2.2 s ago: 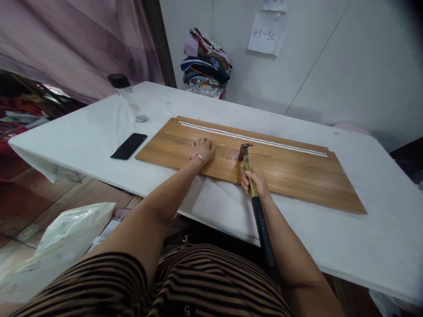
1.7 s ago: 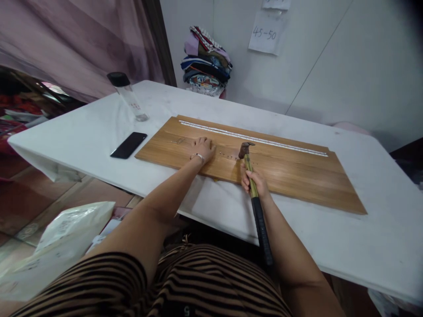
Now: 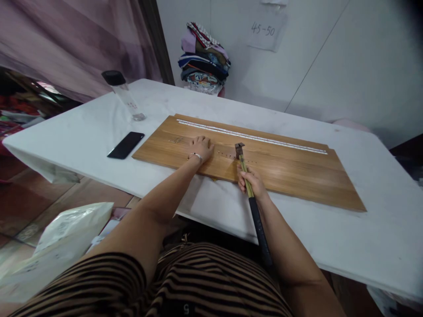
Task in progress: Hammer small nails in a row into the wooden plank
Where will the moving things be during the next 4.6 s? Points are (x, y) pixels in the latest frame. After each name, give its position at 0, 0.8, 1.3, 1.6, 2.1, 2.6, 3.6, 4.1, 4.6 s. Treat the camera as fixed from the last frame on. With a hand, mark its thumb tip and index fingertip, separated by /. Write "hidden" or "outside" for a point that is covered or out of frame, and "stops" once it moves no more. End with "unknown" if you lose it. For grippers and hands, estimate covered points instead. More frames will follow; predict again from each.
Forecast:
right hand: (239, 172)/(238, 167) (240, 172)/(237, 167) (241, 172)/(238, 167) (244, 170)/(239, 166) (247, 170)/(240, 165) (249, 169)/(244, 164) (249, 169)/(243, 165) (245, 172)/(239, 167) (240, 174)/(238, 168)

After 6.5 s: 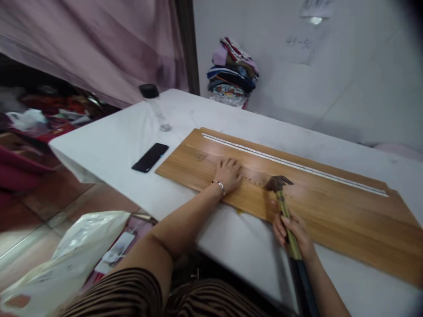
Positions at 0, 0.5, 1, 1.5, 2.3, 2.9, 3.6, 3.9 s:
claw hammer with yellow and black handle: (294, 249) (289, 233) (296, 254) (297, 251) (296, 245) (294, 243) (294, 246) (295, 249)
left hand: (242, 174)/(241, 169) (243, 176)/(242, 171) (242, 174)/(241, 169) (242, 171)/(241, 165) (241, 169)/(240, 165) (240, 168)/(240, 165) (239, 166)/(240, 166) (236, 166)/(237, 163)
right hand: (281, 216)/(272, 204) (281, 216)/(273, 205) (282, 213)/(271, 201) (284, 213)/(274, 200) (287, 209)/(276, 198) (284, 209)/(274, 198) (281, 210)/(272, 199) (280, 210)/(270, 200)

